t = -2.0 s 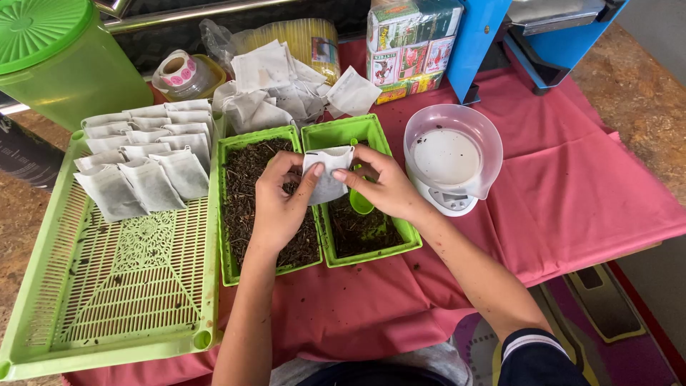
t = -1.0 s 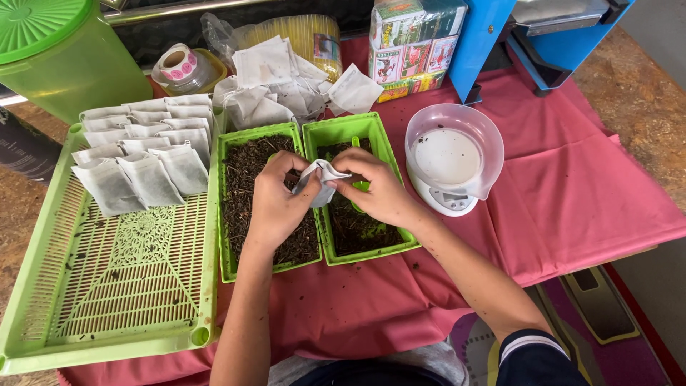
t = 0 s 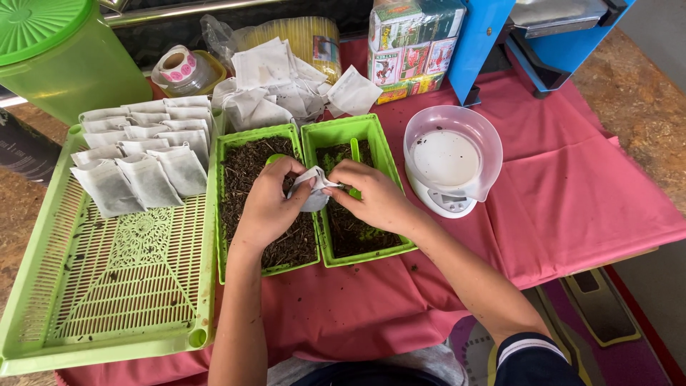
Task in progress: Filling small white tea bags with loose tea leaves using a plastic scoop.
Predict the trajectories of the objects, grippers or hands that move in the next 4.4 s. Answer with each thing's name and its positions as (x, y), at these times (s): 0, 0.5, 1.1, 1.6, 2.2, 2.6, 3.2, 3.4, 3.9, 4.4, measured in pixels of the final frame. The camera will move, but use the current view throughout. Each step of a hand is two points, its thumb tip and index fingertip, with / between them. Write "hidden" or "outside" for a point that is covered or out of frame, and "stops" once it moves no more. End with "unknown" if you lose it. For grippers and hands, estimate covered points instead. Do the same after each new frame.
white tea bag filled with tea leaves: (315, 188) (329, 179) (326, 179) (331, 172) (334, 179) (334, 183) (324, 170) (323, 168) (320, 171) (330, 156)
left hand: (308, 181)/(305, 179) (315, 171)/(314, 173) (285, 154)/(307, 166) (328, 183)/(323, 168) (327, 184)/(326, 172) (321, 177)/(323, 176) (308, 166)/(303, 171) (308, 166)/(304, 170) (304, 163)/(300, 164) (328, 179)/(323, 149)
right hand: (332, 190)/(331, 190) (342, 167)/(338, 164) (345, 164)/(339, 160) (350, 157)/(348, 153) (339, 174)/(335, 167) (337, 176)/(338, 175) (330, 193)/(326, 158) (330, 192)/(332, 152) (327, 203)/(320, 166) (333, 190)/(332, 147)

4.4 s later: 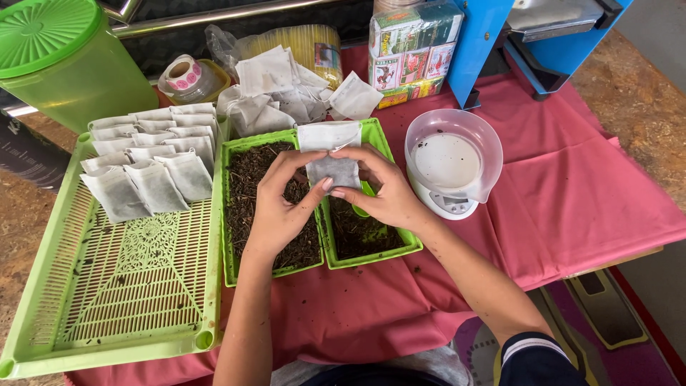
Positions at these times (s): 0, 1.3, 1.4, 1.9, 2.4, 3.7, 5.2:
left hand: (329, 181)/(325, 152) (330, 197)/(324, 149) (332, 197)/(325, 152) (327, 195)/(324, 157) (328, 197)/(328, 167) stops
right hand: (335, 192)/(333, 150) (345, 196)/(337, 150) (345, 198)/(339, 152) (351, 191)/(337, 155) (348, 195)/(339, 164) stops

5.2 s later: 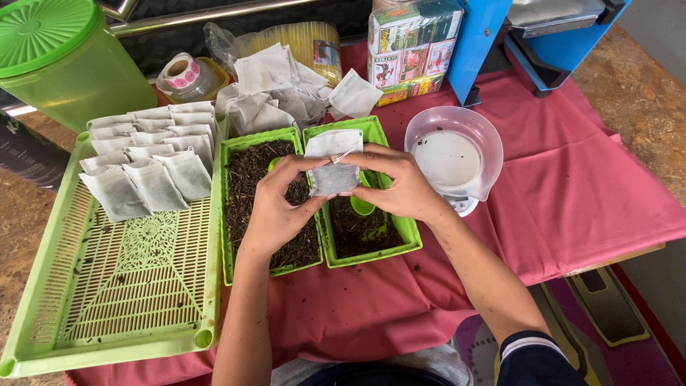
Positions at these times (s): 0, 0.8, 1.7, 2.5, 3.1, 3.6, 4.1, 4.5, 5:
white tea bag filled with tea leaves: (333, 163) (311, 143) (308, 143) (306, 147) (312, 148) (305, 145) (304, 146) (313, 147) (307, 145)
left hand: (329, 192)/(327, 161) (309, 182)/(304, 141) (307, 179)/(304, 146) (312, 179)/(302, 147) (316, 183)/(310, 153) (308, 178)/(300, 150) (310, 182)/(302, 152) stops
right hand: (347, 189)/(338, 158) (345, 185)/(358, 185) (333, 202)/(326, 169) (341, 182)/(325, 158) (336, 187)/(326, 163) (339, 184)/(329, 165) (333, 194)/(329, 150) (342, 182)/(328, 161) (341, 200)/(334, 164)

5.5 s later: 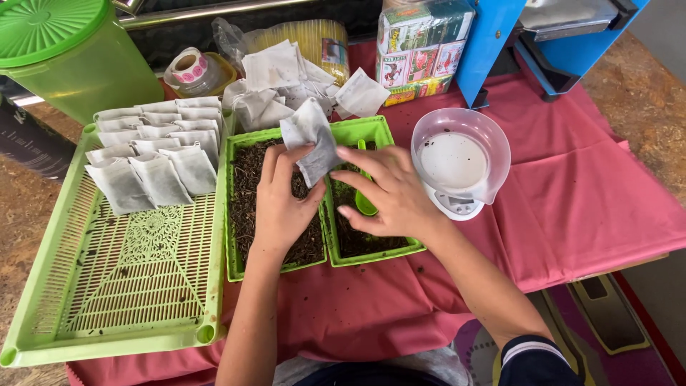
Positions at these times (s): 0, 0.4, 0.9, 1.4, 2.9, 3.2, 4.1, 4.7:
white tea bag filled with tea leaves: (312, 142) (311, 140) (308, 139) (319, 142) (335, 171) (342, 161) (339, 151) (339, 153)
left hand: (318, 177)/(309, 147) (316, 174)/(311, 146) (308, 175)/(305, 146) (306, 177)/(316, 146) (338, 189)/(329, 196) (341, 191)/(336, 183) (333, 182)/(328, 167) (337, 179)/(327, 177)
right hand: (339, 209)/(334, 176) (338, 206)/(335, 186) (339, 188)/(323, 161) (337, 183)/(348, 127) (351, 171)/(364, 165) (356, 166)/(365, 166) (350, 175)/(349, 153) (351, 171)/(347, 152)

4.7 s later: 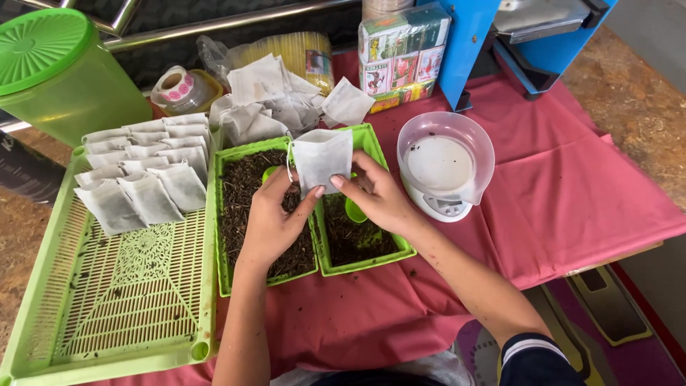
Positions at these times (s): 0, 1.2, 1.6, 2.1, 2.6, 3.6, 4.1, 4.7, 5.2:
white tea bag filled with tea leaves: (323, 162) (319, 199) (328, 175) (312, 161) (304, 159) (305, 158) (294, 154) (295, 157) (290, 155)
left hand: (321, 188)/(312, 186) (309, 185)/(305, 183) (324, 199)/(315, 187) (321, 190)/(306, 179) (319, 188)/(295, 185) (312, 184)/(293, 181) (302, 182)/(287, 180) (305, 185)/(288, 181) (296, 182)/(284, 176)
right hand: (335, 179)/(331, 161) (332, 185)/(332, 201) (354, 165)/(351, 182) (322, 192)/(337, 188) (327, 190)/(327, 189) (336, 207)/(331, 187) (475, 261)/(476, 233) (444, 230)/(455, 214) (448, 226)/(455, 213)

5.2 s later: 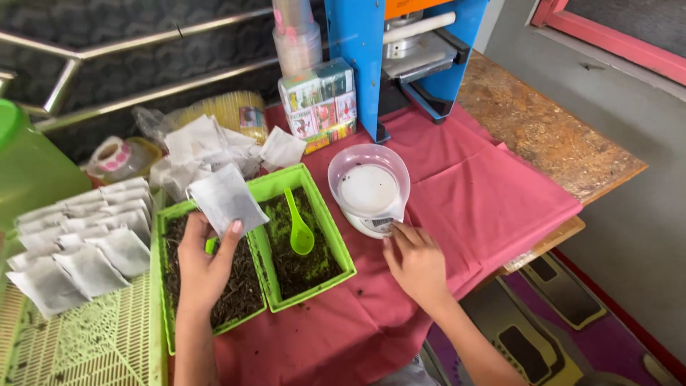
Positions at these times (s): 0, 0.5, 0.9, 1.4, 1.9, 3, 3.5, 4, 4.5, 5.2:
white tea bag filled with tea leaves: (228, 202) (233, 206) (231, 206) (311, 201) (356, 150) (346, 162) (346, 162) (348, 164) (330, 149) (232, 211)
left hand: (234, 225)/(223, 222) (239, 229)/(224, 225) (237, 228)/(224, 227) (312, 228)/(303, 202) (355, 172)/(341, 166) (322, 149)/(309, 140) (322, 150)/(310, 143) (334, 149)/(319, 149) (327, 145)/(323, 142) (228, 194)/(222, 188)
right hand: (386, 241)/(391, 229) (402, 230)/(392, 234) (405, 230)/(392, 236) (387, 233)/(384, 207) (356, 157)/(360, 140) (429, 123)/(415, 132) (428, 125)/(415, 132) (426, 127)/(413, 135) (436, 123)/(422, 130) (211, 204)/(210, 190)

